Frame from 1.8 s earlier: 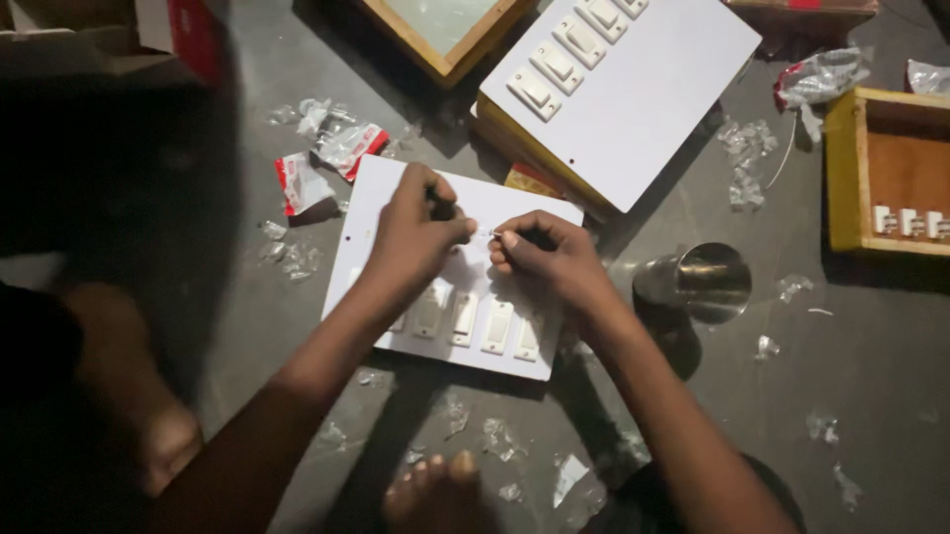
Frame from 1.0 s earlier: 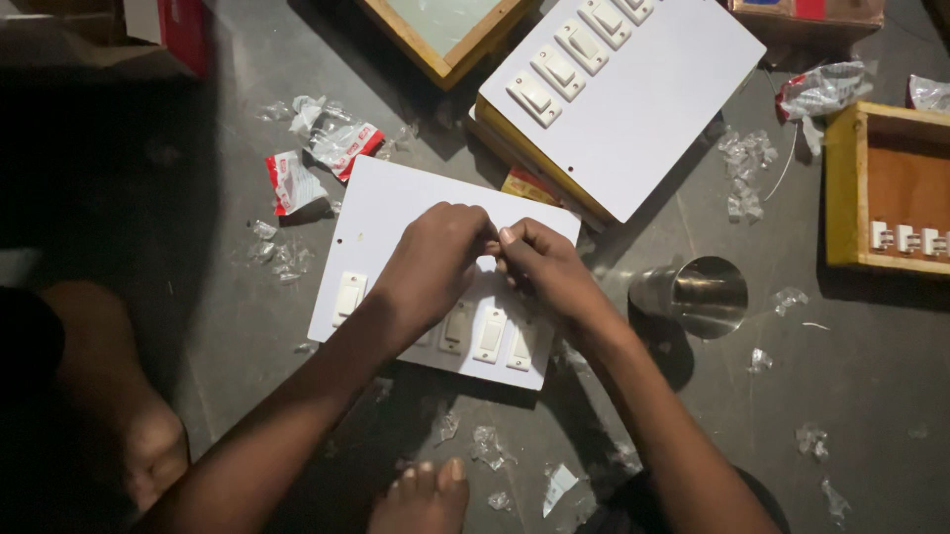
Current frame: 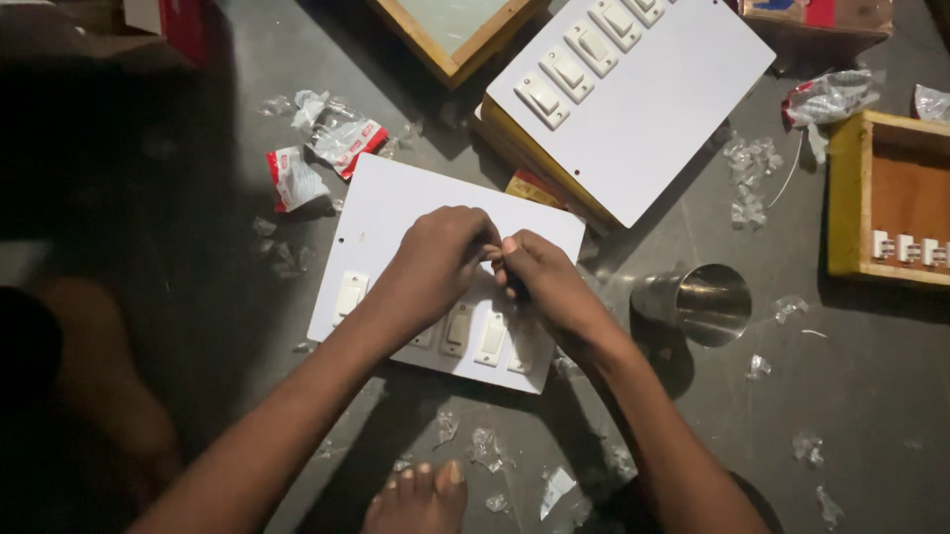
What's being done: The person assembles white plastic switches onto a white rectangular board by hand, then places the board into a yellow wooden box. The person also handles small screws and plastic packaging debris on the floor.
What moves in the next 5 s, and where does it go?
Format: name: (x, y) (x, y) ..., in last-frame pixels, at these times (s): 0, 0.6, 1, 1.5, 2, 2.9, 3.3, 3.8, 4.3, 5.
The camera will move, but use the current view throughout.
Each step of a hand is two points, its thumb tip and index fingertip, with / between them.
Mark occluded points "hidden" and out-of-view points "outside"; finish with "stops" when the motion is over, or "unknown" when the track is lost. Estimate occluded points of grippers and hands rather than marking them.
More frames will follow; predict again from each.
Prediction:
small metal screw: (497, 251) (499, 251) (498, 256) (495, 253) (486, 217) stops
small metal screw: hidden hidden hidden hidden (529, 258) (529, 258) (498, 259) (505, 256) (500, 266) (500, 264)
left hand: (482, 255)/(485, 245) (487, 251)/(484, 241) (489, 255)/(484, 246) (482, 262)/(474, 224) (445, 200)/(432, 184) (429, 186)/(419, 181) (482, 271)/(482, 247) (490, 266)/(488, 249) (492, 272)/(483, 254) (492, 271)/(484, 256)
right hand: (503, 244)/(493, 267) (507, 243)/(496, 266) (508, 257)/(501, 263) (525, 269)/(521, 259) (784, 183)/(776, 172) (710, 211)/(705, 207) (507, 272)/(515, 254) (513, 251)/(515, 259) (509, 264)/(512, 278) (506, 256)/(506, 277)

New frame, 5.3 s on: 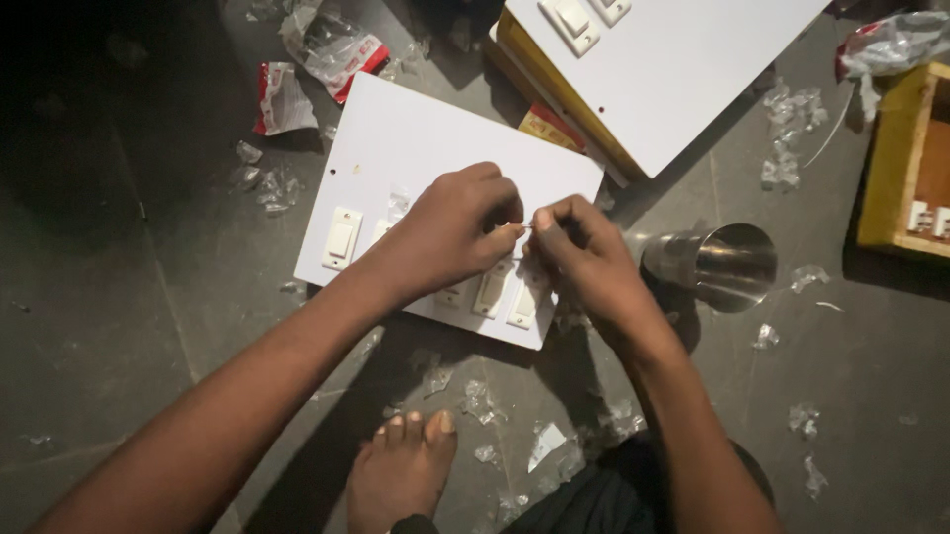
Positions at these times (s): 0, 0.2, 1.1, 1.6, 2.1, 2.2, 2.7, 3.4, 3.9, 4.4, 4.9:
small metal screw: (512, 174) (512, 174) (512, 174) (512, 174) (512, 174) (512, 174) (512, 174) (512, 174) (476, 228) (437, 284) (434, 292)
small metal screw: (527, 225) (519, 230) (472, 300) hidden hidden hidden hidden hidden (472, 297) stops
left hand: (513, 238)/(506, 222) (512, 236)/(502, 224) (465, 313)/(482, 252) (451, 302)/(489, 252) (454, 291)/(484, 260) (448, 294)/(481, 262) (463, 301)/(479, 258) (469, 311)/(494, 252) (423, 279)/(440, 229) (427, 291)/(445, 227) (434, 288)/(446, 233)
right hand: (537, 223)/(534, 241) (527, 231)/(528, 243) (481, 311)/(490, 291) (483, 310)/(531, 251) (472, 316)/(519, 243) (472, 316)/(519, 244) (473, 318)/(523, 236) (553, 200)/(563, 200) (516, 198)/(524, 187) (450, 296)/(443, 277) (445, 301)/(440, 283)

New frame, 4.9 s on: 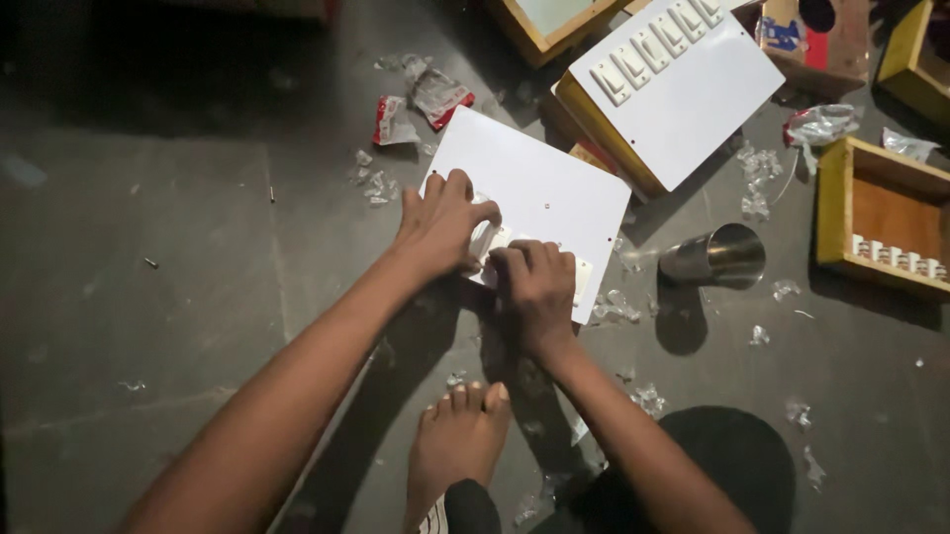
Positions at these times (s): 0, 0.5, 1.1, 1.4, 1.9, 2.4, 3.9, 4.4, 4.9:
left hand: (480, 266)/(495, 220) (474, 272)/(494, 223) (475, 269)/(494, 221) (449, 197)/(447, 165) (456, 202)/(471, 187) (232, 240)/(228, 211) (352, 218)/(351, 206) (505, 213)/(501, 195) (546, 209)/(538, 199)
right hand: (499, 268)/(498, 251) (507, 271)/(499, 249) (500, 305)/(492, 265) (490, 302)/(489, 275) (544, 250)/(547, 240) (549, 223)/(558, 204) (542, 240)/(537, 224) (562, 204)/(566, 196) (574, 187)/(574, 185)

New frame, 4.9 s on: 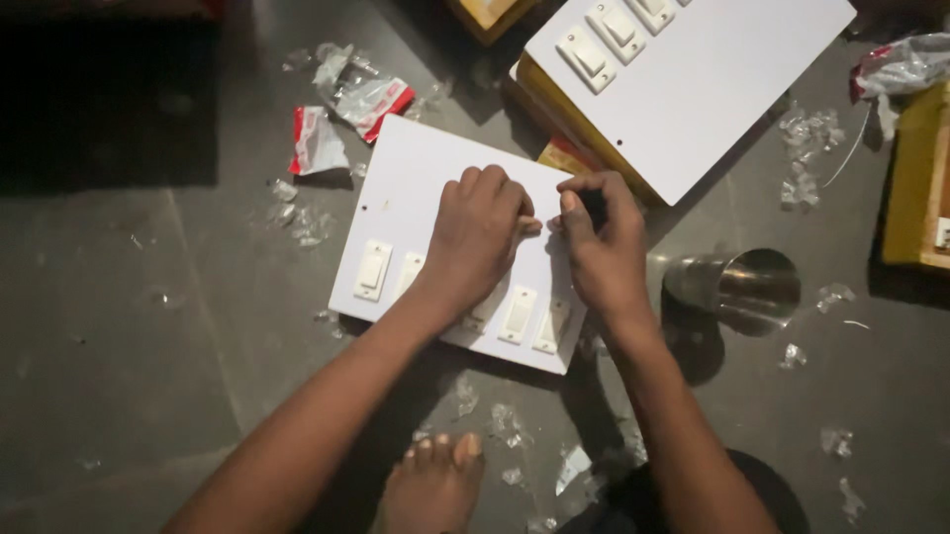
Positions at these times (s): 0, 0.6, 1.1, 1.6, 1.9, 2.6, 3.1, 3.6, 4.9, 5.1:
left hand: (533, 222)/(522, 211) (310, 257)/(308, 249) (207, 215)/(178, 193) (204, 251)/(202, 236) (219, 262)/(219, 242) (409, 318)/(401, 261) (158, 301)/(135, 285) (113, 327)/(80, 312) (231, 303)/(234, 289) (297, 301)/(303, 285)
right hand: (564, 194)/(566, 190) (501, 270)/(503, 253) (483, 281)/(480, 262) (523, 253)/(522, 240) (492, 284)/(491, 268) (447, 320)/(446, 311) (449, 310)/(431, 287) (439, 284)/(431, 280) (431, 313)/(418, 289) (435, 330)/(414, 289)

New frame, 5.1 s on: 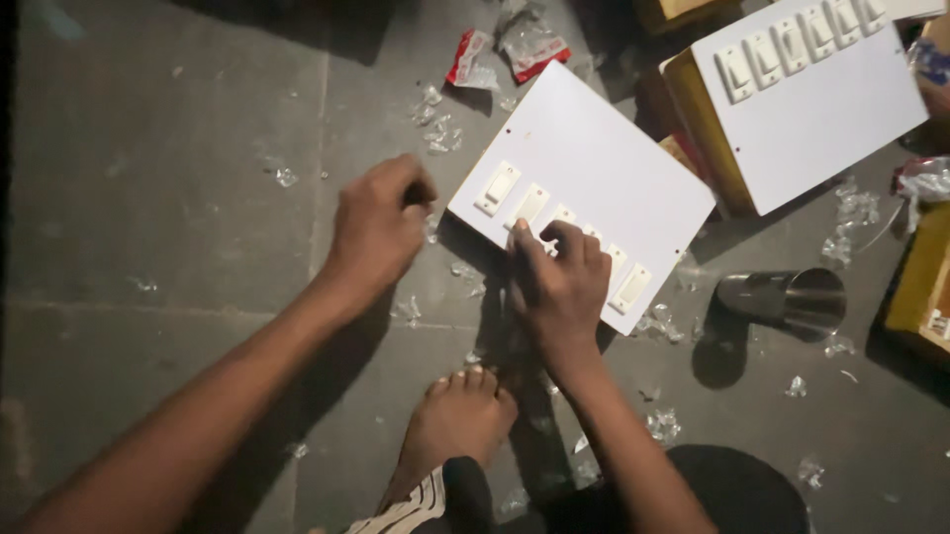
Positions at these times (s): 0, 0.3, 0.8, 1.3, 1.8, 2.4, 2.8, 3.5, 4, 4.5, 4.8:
small metal screw: hidden (479, 211) (472, 207) (465, 204) (459, 202) hidden hidden hidden (490, 207) stops
left hand: (411, 198)/(422, 185) (454, 208)/(469, 197) (455, 209)/(465, 200) (464, 198)/(474, 195) (443, 203)/(432, 191) (448, 230)/(441, 209) (465, 212)/(460, 198) (481, 204)/(483, 190) (458, 201)/(472, 196) (462, 208)/(469, 196) (478, 206)/(470, 191)
right hand: (516, 270)/(518, 223) (514, 276)/(517, 228) (508, 279)/(513, 256) (608, 246)/(600, 237) (662, 224)/(644, 226) (667, 220)/(645, 225) (661, 222)/(640, 228) (651, 224)/(630, 229) (646, 224)/(627, 231) stops

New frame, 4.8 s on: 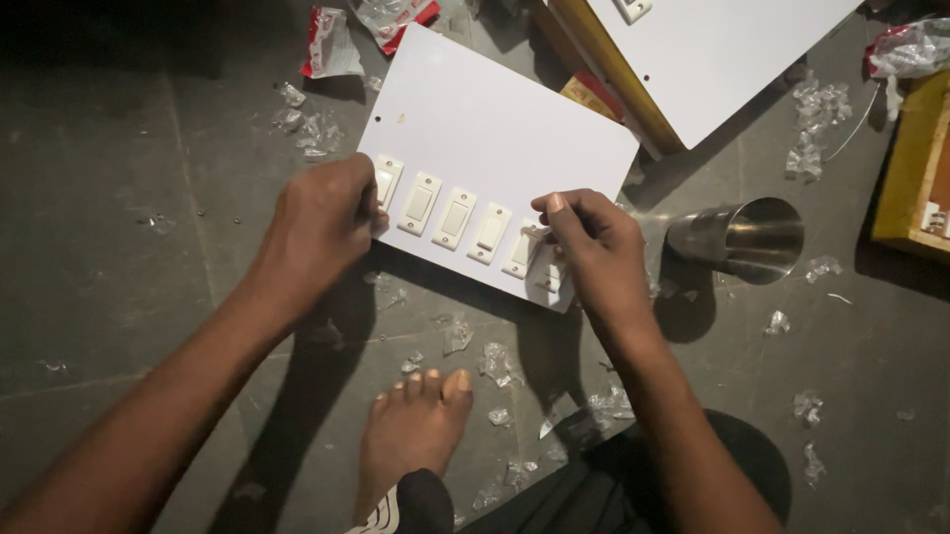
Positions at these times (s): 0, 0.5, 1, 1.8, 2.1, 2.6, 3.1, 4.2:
white switchboard with yellow wooden frame: (490, 166) (490, 166) (489, 170) (498, 178) (504, 173) (504, 180) (505, 177) (471, 130)
left hand: (379, 213)/(361, 200) (381, 208)/(352, 187) (381, 223)/(350, 165) (398, 235)/(373, 162) (397, 235)/(371, 158) (376, 225)/(369, 172) (383, 213)/(368, 168) (454, 264)/(445, 119)
right hand: (552, 202)/(538, 211) (553, 203)/(538, 212) (557, 202)/(543, 213) (533, 201)/(528, 208) (523, 204)/(521, 207) (529, 206)/(524, 210) (598, 209)/(613, 205) (613, 198)/(601, 188)

